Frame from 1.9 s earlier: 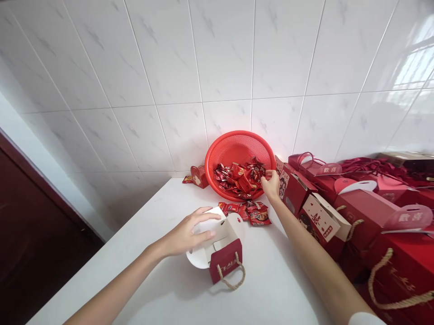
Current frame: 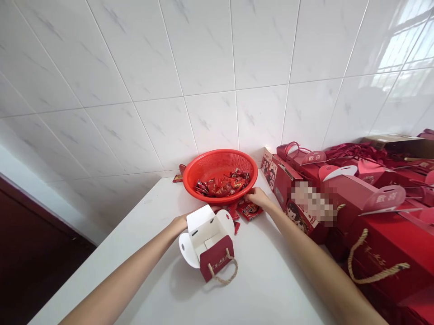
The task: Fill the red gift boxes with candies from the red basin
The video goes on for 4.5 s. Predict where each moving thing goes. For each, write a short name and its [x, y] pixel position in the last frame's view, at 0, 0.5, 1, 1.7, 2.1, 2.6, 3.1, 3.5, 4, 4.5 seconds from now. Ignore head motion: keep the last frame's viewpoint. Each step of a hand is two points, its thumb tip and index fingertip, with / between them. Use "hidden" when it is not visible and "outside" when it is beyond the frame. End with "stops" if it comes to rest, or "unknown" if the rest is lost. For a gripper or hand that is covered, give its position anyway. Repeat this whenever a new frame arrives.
small red gift box with rope handles: [210, 245] [210, 245] [210, 245] [210, 245] [203, 287] [202, 294] stops
bunch of red candy packets: [243, 210] [230, 216] [228, 221] [223, 189] hidden hidden hidden hidden hidden hidden
red and white wrapped candy: hidden hidden hidden hidden [218, 231] [213, 230] [207, 220] [208, 181] hidden hidden
small red wrapped candy: hidden hidden hidden [223, 218] [223, 218] [225, 225] [229, 220] [230, 220] [235, 219] [227, 196]
right hand: [240, 200]/[243, 199] [231, 221]/[232, 209] [226, 229]/[225, 212] [224, 167]/[224, 164] [234, 245]/[232, 232] [224, 232]/[225, 226] [232, 222]/[229, 222] [235, 221]/[232, 222] [241, 219]/[237, 221] [230, 203]/[224, 200]

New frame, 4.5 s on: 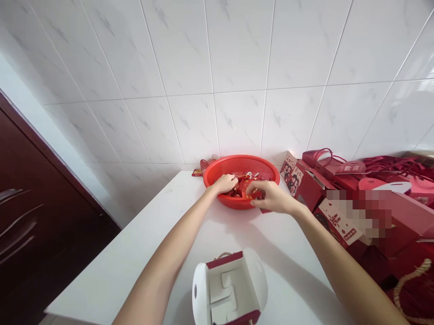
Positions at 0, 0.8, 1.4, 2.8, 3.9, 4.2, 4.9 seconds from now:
left hand: [236, 181]/[236, 188] [233, 178]/[234, 184] [234, 193]/[235, 188] [235, 196]/[234, 190] [232, 183]/[239, 183] [234, 182]/[243, 180] [235, 184]/[243, 179]
right hand: [255, 203]/[248, 199] [243, 179]/[240, 177] [246, 184]/[242, 178] [246, 189]/[243, 191] [247, 181]/[240, 177] [245, 180]/[240, 179] [243, 178]/[243, 181]

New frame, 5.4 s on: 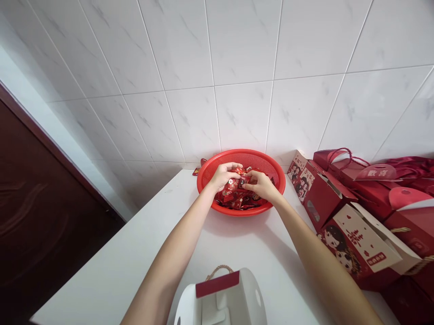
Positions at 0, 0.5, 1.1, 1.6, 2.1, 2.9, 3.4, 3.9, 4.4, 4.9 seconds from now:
handful of red wrapped candies: [240, 178] [238, 175] [246, 176] [249, 175] [256, 172] [256, 170] [248, 174] [251, 173] [256, 169] [256, 170]
left hand: [241, 177]/[242, 169] [241, 170]/[239, 163] [246, 170]/[247, 165] [245, 178]/[249, 179] [232, 190]/[233, 191] [233, 203]/[234, 200] [239, 170]/[244, 168] [242, 169]/[244, 164] [235, 193]/[237, 193] [239, 204]/[247, 195]
right hand: [242, 185]/[244, 180] [241, 182]/[240, 175] [239, 182]/[244, 179] [247, 167]/[244, 171] [248, 168]/[251, 170] [248, 168]/[249, 169] [242, 175]/[242, 174] [244, 174]/[246, 171] [250, 169]/[252, 168] [250, 170]/[252, 169]

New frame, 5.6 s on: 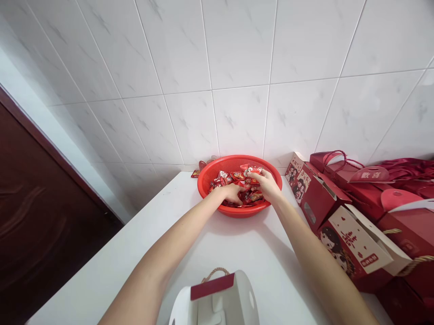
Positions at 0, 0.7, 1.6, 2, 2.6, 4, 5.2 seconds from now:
left hand: [240, 206]/[245, 196] [236, 206]/[240, 203] [244, 206]/[238, 208] unknown

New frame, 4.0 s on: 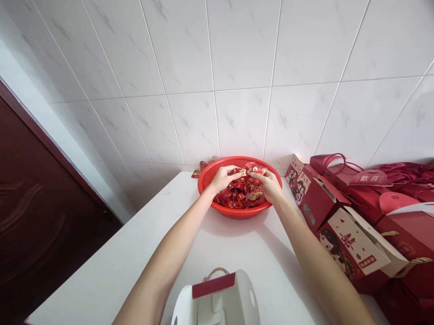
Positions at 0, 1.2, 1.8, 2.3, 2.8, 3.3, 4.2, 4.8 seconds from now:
small red gift box with rope handles: [216, 301] hidden [231, 245] [233, 253] [233, 254] [230, 246] [230, 253] [223, 248]
handful of red wrapped candies: [252, 171] [253, 169] [234, 217] [228, 233] [230, 240] [223, 246] hidden hidden
right hand: [249, 174]/[252, 172] [248, 176]/[248, 170] [234, 226]/[223, 221] [218, 256]/[231, 234] [222, 233]/[228, 231] [249, 242]/[252, 230] [243, 249]/[242, 248] [242, 258]/[244, 257]

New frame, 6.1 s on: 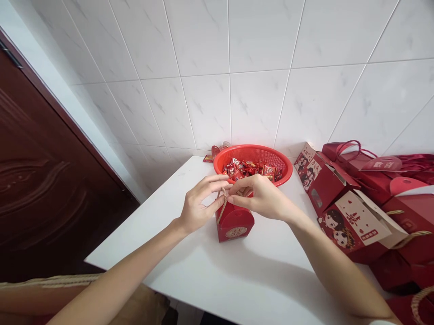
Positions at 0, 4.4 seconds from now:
left hand: [225, 195]/[231, 187] [230, 222]/[232, 225]

